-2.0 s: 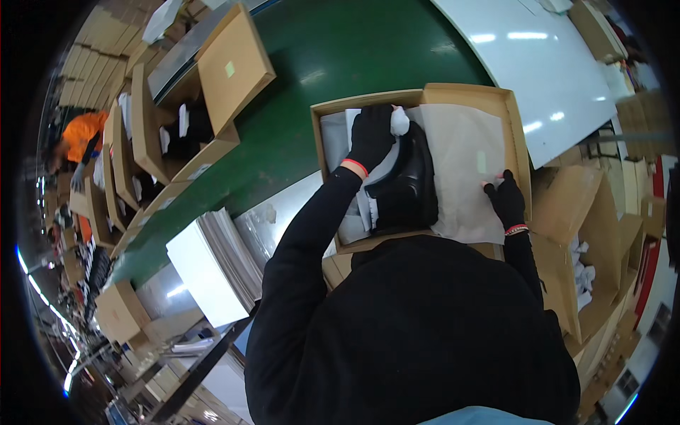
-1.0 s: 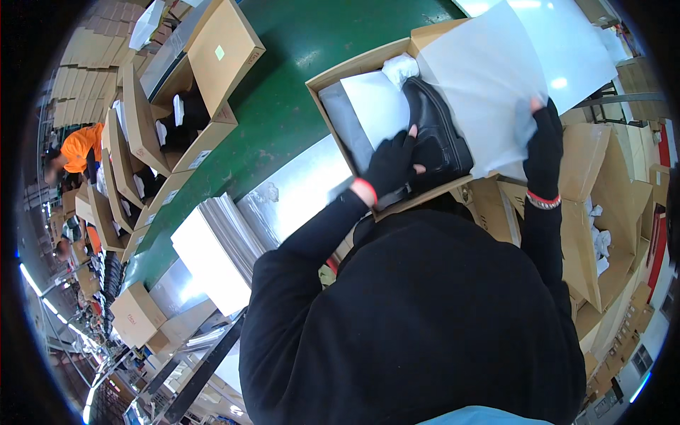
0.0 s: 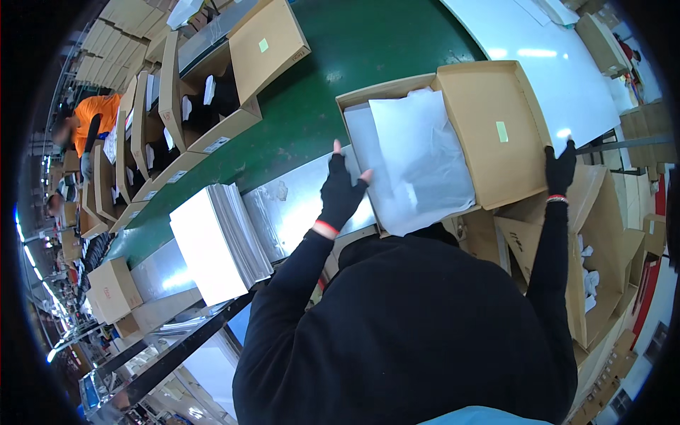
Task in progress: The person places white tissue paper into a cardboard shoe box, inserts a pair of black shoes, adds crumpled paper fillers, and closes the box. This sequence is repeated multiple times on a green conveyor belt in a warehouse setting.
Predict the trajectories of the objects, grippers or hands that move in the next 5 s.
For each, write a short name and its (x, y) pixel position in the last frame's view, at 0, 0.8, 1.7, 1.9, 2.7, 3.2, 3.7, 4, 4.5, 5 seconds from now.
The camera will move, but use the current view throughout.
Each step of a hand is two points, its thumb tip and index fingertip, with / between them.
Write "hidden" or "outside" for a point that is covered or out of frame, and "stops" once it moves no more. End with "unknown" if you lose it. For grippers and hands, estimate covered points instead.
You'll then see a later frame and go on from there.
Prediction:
cardboard shoe box: (446, 143) (543, 91) (550, 78) stops
cardboard shoe box: (234, 80) (234, 80) (243, 72) (267, 59) (411, 129) (420, 126) (404, 118) (404, 123) (397, 134) (388, 144)
black ankle boot: (197, 109) (197, 109) (197, 109) (197, 109) (325, 120) (318, 138) (236, 211) (244, 215) stops
black ankle boot: (221, 92) (221, 92) (221, 92) (221, 92) (221, 92) (345, 118) (262, 205) (272, 207) stops
white tissue paper sheet: hidden hidden hidden hidden hidden hidden hidden hidden (238, 393) (226, 381)
left hand: (370, 172)/(341, 143) (409, 165)/(401, 143) (237, 119)/(237, 114) (282, 92)/(282, 87) (343, 133)/(336, 105) (307, 144)/(289, 125) (261, 227)/(239, 220) (226, 294)/(233, 294) (200, 339)/(204, 344) (202, 383)/(203, 382)
right hand: (548, 143)/(566, 138) (545, 141)/(559, 112) (468, 163)/(468, 146) (464, 155)/(462, 134) (393, 206)/(379, 194) (395, 199)/(386, 188) (403, 155)/(393, 142) (408, 168)/(394, 155) (410, 193)/(393, 186) (392, 176)/(386, 173)

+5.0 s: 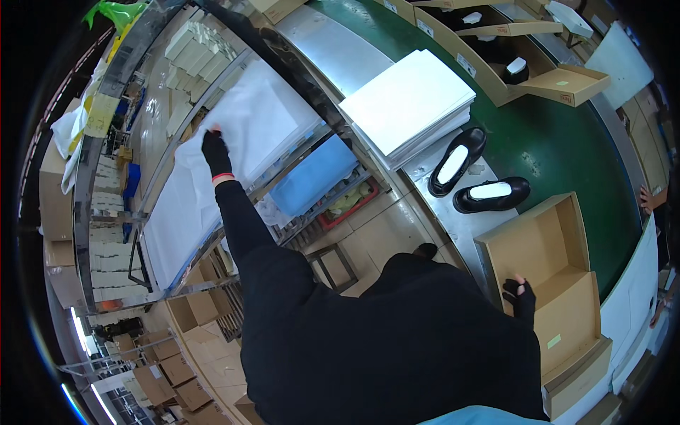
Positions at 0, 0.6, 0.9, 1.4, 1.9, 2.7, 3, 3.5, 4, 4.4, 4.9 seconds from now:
cardboard shoe box: (544, 278) (573, 310) stops
white tissue paper sheet: (234, 154) (429, 203) (522, 234) (521, 236) (532, 281) (535, 286) (539, 287) (561, 292) (548, 296) (552, 299) (541, 291)
left hand: (221, 125)/(221, 125) (522, 303)/(527, 300) (523, 241)/(535, 228) (526, 248)/(546, 231) (427, 187)/(441, 168) (557, 171)/(555, 160) (558, 184)/(561, 162) (531, 239)/(538, 212) (520, 264)/(540, 238) (517, 282)/(532, 254) (422, 195)/(421, 162)
right hand: (520, 286)/(515, 278) (558, 251)/(556, 246) (597, 314)/(597, 298) (580, 301)/(605, 289) (603, 380)/(617, 367) (564, 419)/(571, 416) (557, 424)/outside (544, 315)/(584, 296) (518, 297)/(552, 269) (504, 308)/(538, 278) (497, 302)/(534, 283)

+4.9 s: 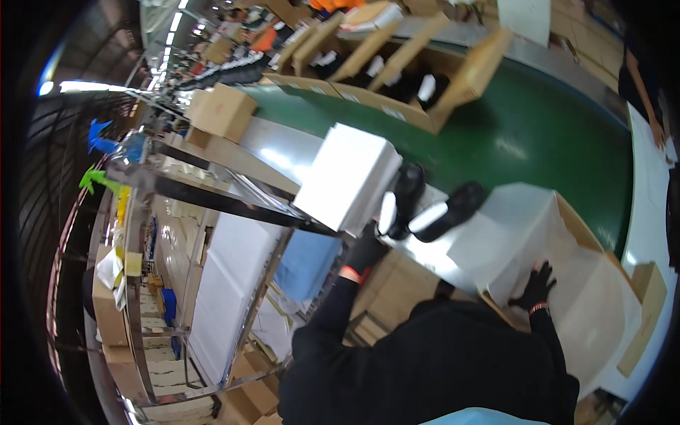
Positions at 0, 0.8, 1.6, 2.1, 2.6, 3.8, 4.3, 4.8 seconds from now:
black ankle boot: (402, 200) (508, 283) (540, 255) stops
white tissue paper sheet: (547, 271) (571, 311) stops
crumpled paper filler: hidden hidden hidden hidden hidden hidden outside (548, 398)
left hand: (388, 246)/(377, 220) (527, 237)/(523, 226) (497, 278)/(511, 252) (496, 279)/(507, 253) (506, 267)/(518, 240) (519, 401)/(527, 393) outside/(550, 422) (537, 404)/(551, 393)
right hand: (509, 303)/(540, 265) (531, 278)/(534, 251) (556, 251)/(547, 246) (550, 263)/(533, 264) (574, 370)/(573, 354) (517, 392)/(536, 384) outside (537, 403)/(547, 388)

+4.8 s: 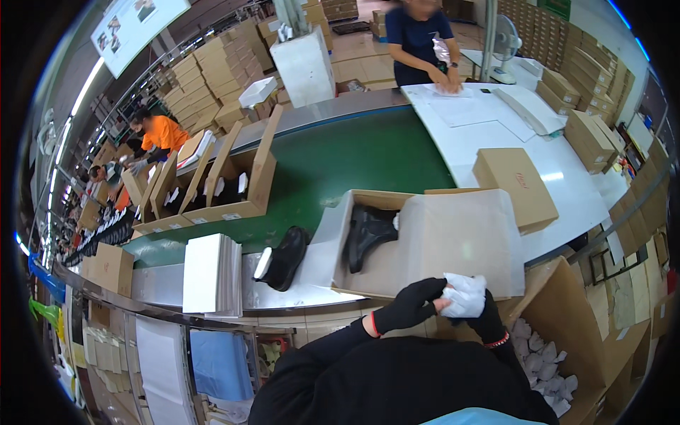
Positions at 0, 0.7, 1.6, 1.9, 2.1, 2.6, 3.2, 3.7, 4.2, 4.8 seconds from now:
black ankle boot: (370, 234) (370, 234) (357, 227) (349, 221) (348, 217) (311, 198) (311, 198) hidden hidden hidden
white tissue paper sheet: (436, 244) (436, 244) (436, 244) (436, 244) (436, 244) (432, 250) (407, 243) (417, 241) (422, 249) (414, 247)
crumpled paper filler: (463, 295) (373, 266) (364, 288) (364, 288) (352, 277) (335, 268) (335, 268) hidden hidden hidden
white divider sheet: hidden hidden hidden hidden hidden hidden hidden hidden (205, 259) (177, 225)
left hand: (446, 304)/(450, 286) (353, 282)/(361, 254) (364, 276)/(365, 267) (364, 272)/(362, 261) (353, 274)/(354, 257) (326, 289)/(314, 274) (358, 247)/(355, 231) (373, 289)/(375, 268) (199, 258)/(184, 256) (178, 250)/(183, 257)
right hand: (449, 304)/(444, 288) (373, 288)/(363, 270) (379, 252)/(364, 226) (381, 253)/(366, 225) (382, 254)/(380, 221) (383, 263)/(385, 238) (367, 225)/(374, 203) (419, 218)/(426, 185) (416, 249)/(418, 222) (390, 267)/(384, 254)

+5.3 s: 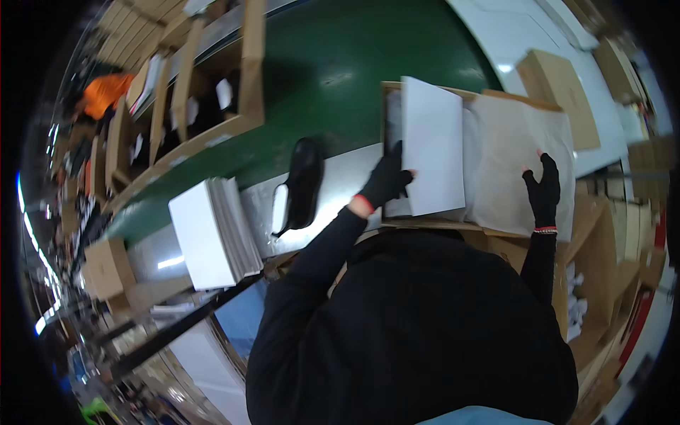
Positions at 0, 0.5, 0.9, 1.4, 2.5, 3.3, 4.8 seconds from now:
cardboard shoe box: (473, 159) (473, 159) (473, 159) (473, 159) (489, 167) (462, 148) (459, 149)
black ankle boot: (299, 187) (299, 187) (312, 186) (428, 159) (439, 181) stops
white tissue paper sheet: (505, 165) (505, 165) (505, 165) (505, 165) (505, 165) (505, 165) (486, 162)
white divider sheet: (432, 147) (488, 166) stops
crumpled paper filler: hidden hidden hidden hidden hidden (584, 256) (439, 106)
left hand: (414, 173)/(404, 141) (389, 167)/(373, 128) (313, 193)/(297, 159) (427, 171)/(418, 119) (448, 235)/(448, 224) (420, 225)/(413, 215) (438, 115)/(431, 95)
right hand: (526, 168)/(541, 150) (540, 183)/(560, 177) (532, 189)/(543, 173) (517, 196)/(534, 178) (579, 255)/(586, 246) (586, 262)/(586, 258) (517, 192)/(526, 192)

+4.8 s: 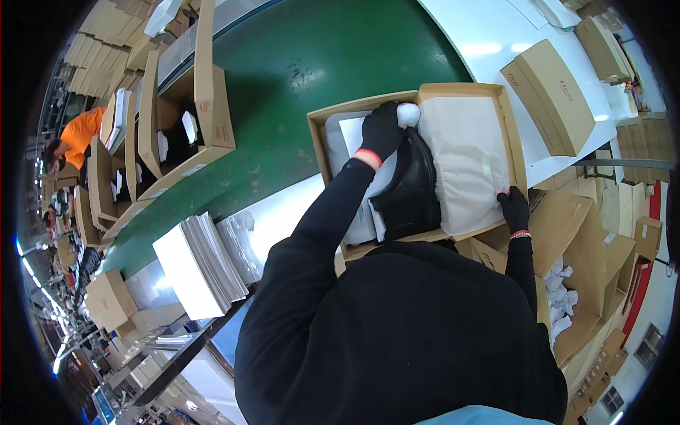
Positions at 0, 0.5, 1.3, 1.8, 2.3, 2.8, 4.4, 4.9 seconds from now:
cardboard shoe box: (423, 165) (423, 165) (423, 165) (421, 160) (450, 123) (434, 147) (572, 92) (567, 88)
white tissue paper sheet: (463, 165) (419, 150) (374, 178) (367, 181) (367, 181) hidden hidden hidden
left hand: (406, 124)/(397, 103) (381, 114)/(379, 105) (353, 232)/(358, 225) (341, 225)/(331, 201) (371, 177)/(377, 179) (360, 154)/(349, 147) (355, 157)/(340, 150) (380, 156)/(366, 147)
right hand: (497, 194)/(508, 192) (411, 200)/(407, 176) (356, 150)/(366, 112) (460, 112)/(476, 85) (547, 141)/(559, 109) (466, 197)/(494, 185) (585, 161)/(593, 153) (566, 153)/(555, 154)

